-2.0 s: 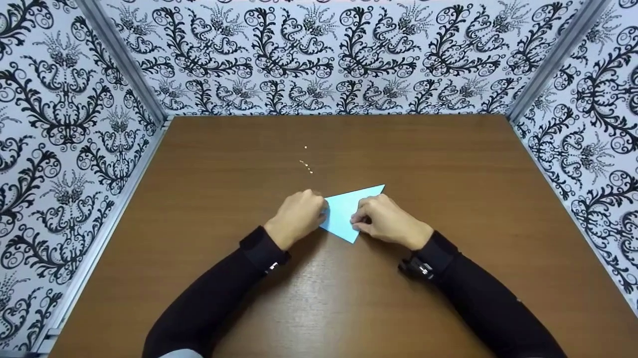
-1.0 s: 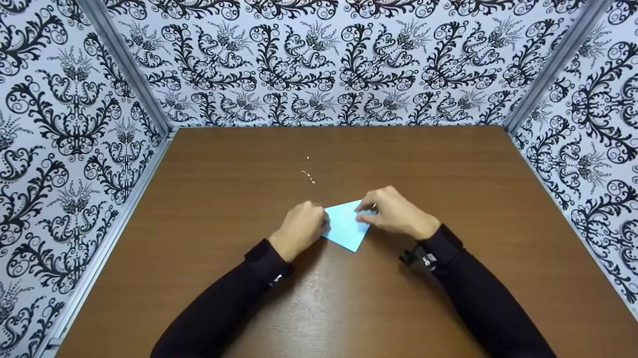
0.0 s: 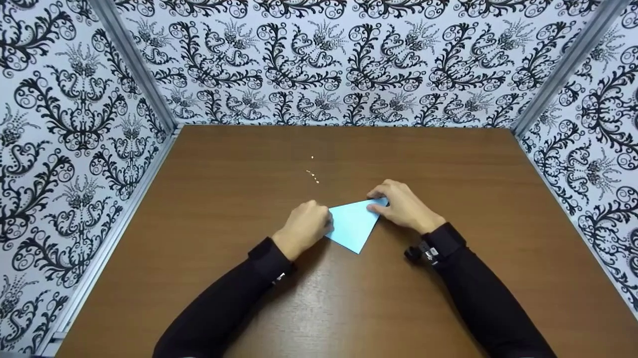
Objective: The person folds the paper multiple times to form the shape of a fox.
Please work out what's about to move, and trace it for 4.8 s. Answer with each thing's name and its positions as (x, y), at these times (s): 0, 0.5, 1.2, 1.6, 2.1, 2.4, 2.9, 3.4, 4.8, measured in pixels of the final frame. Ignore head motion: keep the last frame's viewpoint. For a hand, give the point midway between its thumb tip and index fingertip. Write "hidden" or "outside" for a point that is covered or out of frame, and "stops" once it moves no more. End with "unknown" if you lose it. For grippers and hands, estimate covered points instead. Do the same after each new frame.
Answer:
light blue origami paper: (349, 222) (349, 221) (344, 208) (337, 197) (337, 191) (339, 194) (346, 202) (347, 203) (334, 185)
left hand: (331, 229) (332, 229) (337, 200) (343, 187) (343, 183) (348, 187) (357, 192) (357, 191) (336, 175)
right hand: (370, 205) (373, 204) (373, 194) (372, 188) (373, 182) (366, 181) (359, 191) (361, 191) (400, 169)

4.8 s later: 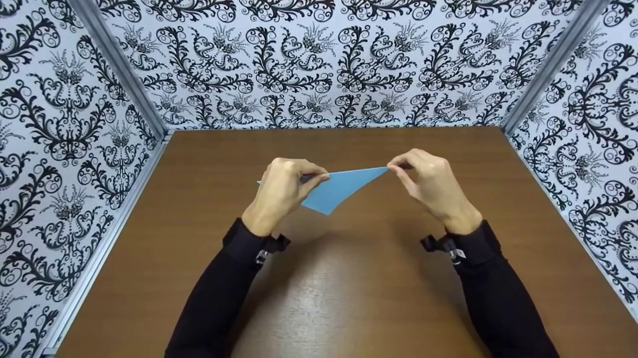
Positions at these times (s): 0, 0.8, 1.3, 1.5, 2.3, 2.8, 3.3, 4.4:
light blue origami paper: (328, 188) (329, 192) (338, 202) (338, 203) (346, 204) (349, 194) (359, 186) (366, 185)
left hand: (330, 178) (336, 185) (346, 192) (348, 193) (346, 194) (331, 186) (314, 176) (306, 167)
right hand: (393, 170) (377, 173) (359, 190) (355, 192) (359, 194) (368, 187) (379, 179) (387, 176)

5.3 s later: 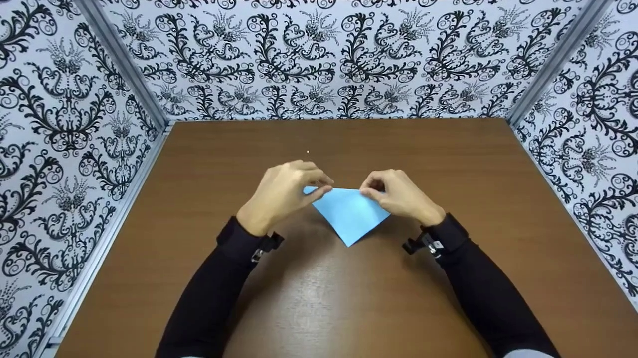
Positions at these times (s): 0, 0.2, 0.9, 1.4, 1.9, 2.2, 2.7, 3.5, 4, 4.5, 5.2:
left hand: (334, 190) (337, 200) (339, 222) (335, 217) (328, 214) stops
right hand: (363, 195) (359, 198) (351, 197) (351, 197) (351, 197) (352, 197) (353, 212) (349, 237) (352, 235) (354, 233) (346, 224)

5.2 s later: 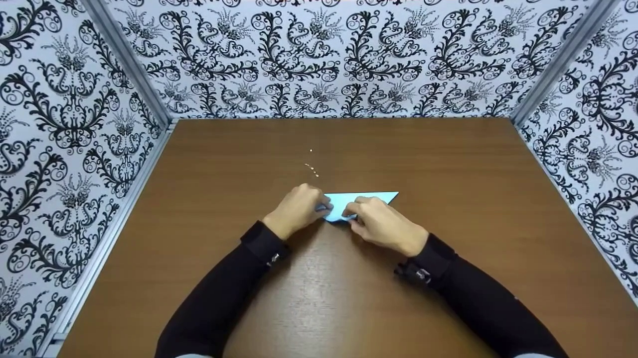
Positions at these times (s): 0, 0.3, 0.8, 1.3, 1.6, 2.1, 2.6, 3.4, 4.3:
right hand: (350, 223) (348, 222) (349, 209) (349, 201) stops

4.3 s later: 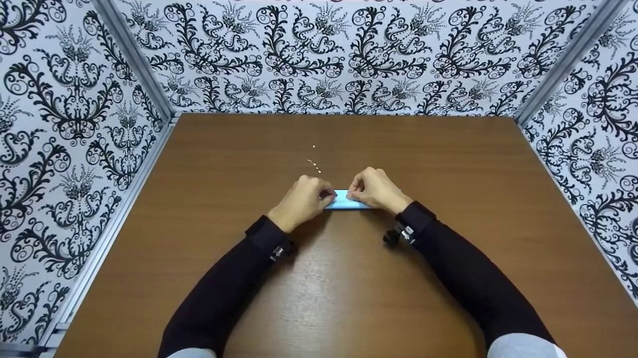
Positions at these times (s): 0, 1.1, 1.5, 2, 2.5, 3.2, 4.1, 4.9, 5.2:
left hand: (336, 199) (346, 209) (348, 212) (343, 212) (330, 214) (331, 209) (339, 213) stops
right hand: (351, 198) (352, 198) (352, 198) (353, 198) (354, 199) (353, 199) (352, 198) (352, 204) (348, 212)

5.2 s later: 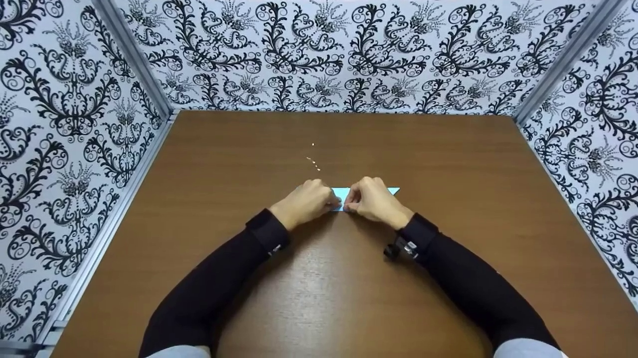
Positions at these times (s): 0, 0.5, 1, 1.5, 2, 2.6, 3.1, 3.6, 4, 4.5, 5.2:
left hand: (338, 209) (340, 209) (341, 209) (341, 210) (340, 210) (341, 210) (342, 210) (341, 208) (340, 211) (345, 209) (351, 183)
right hand: (348, 210) (350, 212) (362, 212) (374, 212) (381, 212) (390, 193) (390, 195) (390, 195) (390, 194) (390, 189) (393, 178)

